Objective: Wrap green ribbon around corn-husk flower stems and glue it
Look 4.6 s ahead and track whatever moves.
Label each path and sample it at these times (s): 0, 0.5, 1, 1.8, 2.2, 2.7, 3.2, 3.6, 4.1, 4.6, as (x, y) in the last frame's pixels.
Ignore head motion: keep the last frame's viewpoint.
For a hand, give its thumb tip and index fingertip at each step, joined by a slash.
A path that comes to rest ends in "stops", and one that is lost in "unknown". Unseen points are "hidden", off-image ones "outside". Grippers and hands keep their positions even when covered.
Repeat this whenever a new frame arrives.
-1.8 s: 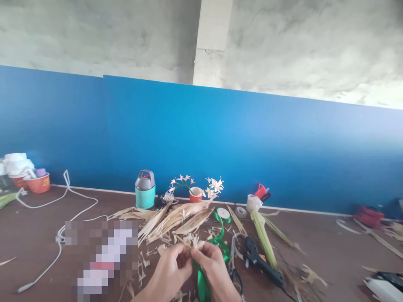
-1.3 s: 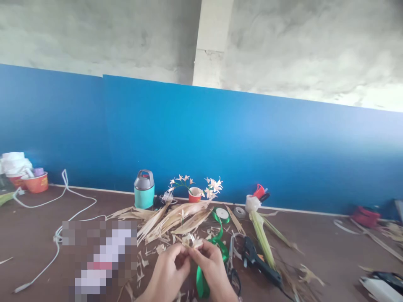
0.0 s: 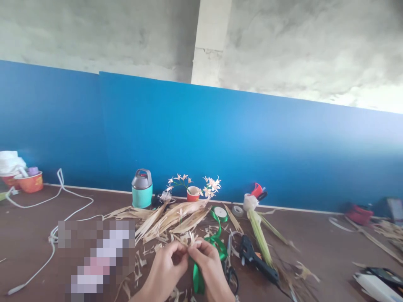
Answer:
corn-husk flower with stem: (191, 241) (190, 240) (186, 240) (188, 241) (188, 243) (192, 239) (188, 256) (183, 264) stops
green ribbon: (197, 275) (197, 274) (196, 273) (196, 273) (196, 278) (197, 274) (198, 267) (191, 258) (193, 262) (195, 261)
left hand: (187, 255)/(188, 261) (190, 254)/(187, 261) (186, 251)/(186, 260) (189, 252)/(185, 259) (187, 261)/(184, 266) (183, 247)/(183, 249) unknown
right hand: (188, 247)/(192, 253) (191, 247)/(193, 253) (188, 248)/(191, 248) (189, 248)/(190, 252) (186, 249)/(191, 258) (191, 242)/(193, 254) (194, 256)/(187, 259) (196, 253)/(188, 243) (189, 248)/(191, 260) (185, 251)/(190, 262)

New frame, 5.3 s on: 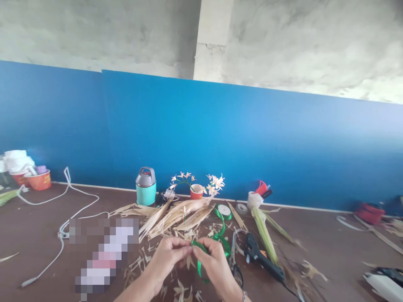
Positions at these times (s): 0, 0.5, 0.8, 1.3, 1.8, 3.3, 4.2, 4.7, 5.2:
corn-husk flower with stem: (188, 260) (187, 256) (187, 252) (189, 251) (189, 252) (189, 254) (190, 256) (187, 262) (186, 266)
green ribbon: (199, 254) (199, 253) (198, 252) (203, 268) (202, 265) (201, 273) (204, 277) stops
left hand: (195, 247)/(194, 251) (188, 243)/(194, 244) (186, 244)/(190, 248) (185, 246)/(191, 249) (190, 250)/(192, 258) (188, 247)/(192, 256) (190, 251)/(193, 256) (189, 254)/(188, 260) (188, 257)/(187, 260)
right hand: (193, 248)/(195, 255) (193, 248)/(194, 260) (191, 248)/(192, 264) (193, 245)/(191, 239) (195, 241)/(192, 247) (193, 244)/(193, 251) (194, 247)/(195, 254) (193, 248)/(192, 255) (193, 252)/(191, 257)

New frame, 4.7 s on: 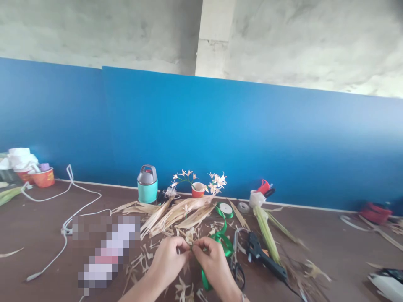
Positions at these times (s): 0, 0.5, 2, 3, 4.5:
green ribbon: (205, 276) (207, 274) (203, 267) (207, 272) (205, 265)
left hand: (191, 252)/(190, 258) (190, 255)/(188, 258) (189, 249)/(191, 254) (191, 256)/(190, 258) (194, 254)/(197, 251)

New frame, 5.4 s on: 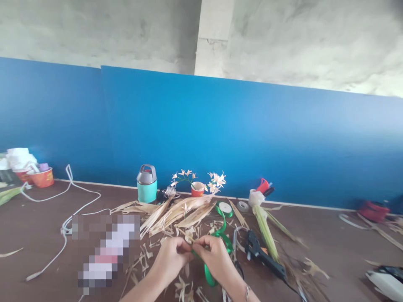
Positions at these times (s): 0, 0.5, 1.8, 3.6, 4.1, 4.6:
corn-husk flower with stem: (188, 265) (189, 264) (190, 257) (185, 253) stops
green ribbon: (208, 271) (207, 269) (208, 268) (204, 246) (204, 246) (193, 240)
black-handled scissors: (236, 263) (236, 263) (236, 263) (235, 263) (225, 251) (200, 229)
left hand: (191, 255)/(191, 257) (194, 256)/(191, 257) (194, 248)/(194, 259) (190, 238)/(189, 250) stops
right hand: (195, 245)/(193, 253) (196, 245)/(194, 252) (197, 244)/(194, 249) (239, 273)/(232, 264) (220, 254)/(220, 238) (204, 247)/(198, 230)

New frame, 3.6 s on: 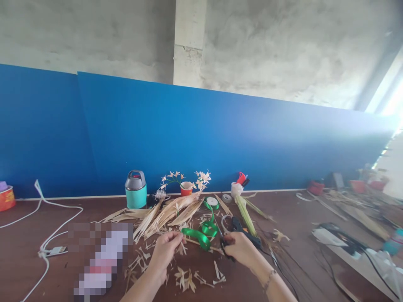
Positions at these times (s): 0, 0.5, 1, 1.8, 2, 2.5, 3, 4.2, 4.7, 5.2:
corn-husk flower with stem: (181, 246) (182, 246) (182, 245) (180, 248) (179, 249) (185, 257) (186, 258) (187, 253) stops
green ribbon: (197, 237) (197, 236) (187, 233) (186, 236) (194, 239) (202, 250) (201, 250) (198, 246) stops
black-handled scissors: (224, 244) (215, 234) (193, 221) (191, 224) (201, 221) (196, 231) (200, 237) hidden hidden hidden
left hand: (185, 232)/(184, 243) (185, 232)/(184, 243) (183, 234)/(186, 241) (181, 236)/(183, 245) (180, 236)/(183, 245) (189, 244)/(190, 253) (191, 244)/(190, 254) (190, 239)/(189, 250) (191, 242)/(190, 250) (189, 240)/(190, 246)
right hand: (228, 253)/(222, 247) (211, 239)/(210, 227) (197, 237)/(191, 224) (198, 239)/(190, 226) (203, 230)/(198, 219) (205, 240)/(196, 231) (207, 247)/(194, 244) (191, 239)/(188, 239) (191, 239)/(189, 243) (191, 236)/(191, 243)

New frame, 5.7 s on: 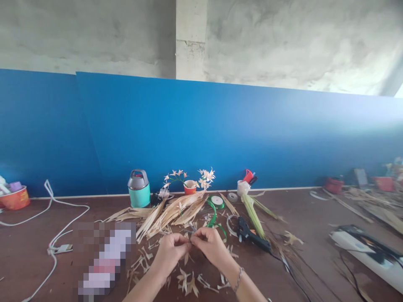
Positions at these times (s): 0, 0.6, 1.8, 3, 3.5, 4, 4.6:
right hand: (192, 239)/(192, 245) (194, 239)/(192, 245) (196, 240)/(194, 245) (195, 236)/(193, 244) (199, 238)/(194, 244) (201, 234)/(199, 242) (257, 239)/(251, 223)

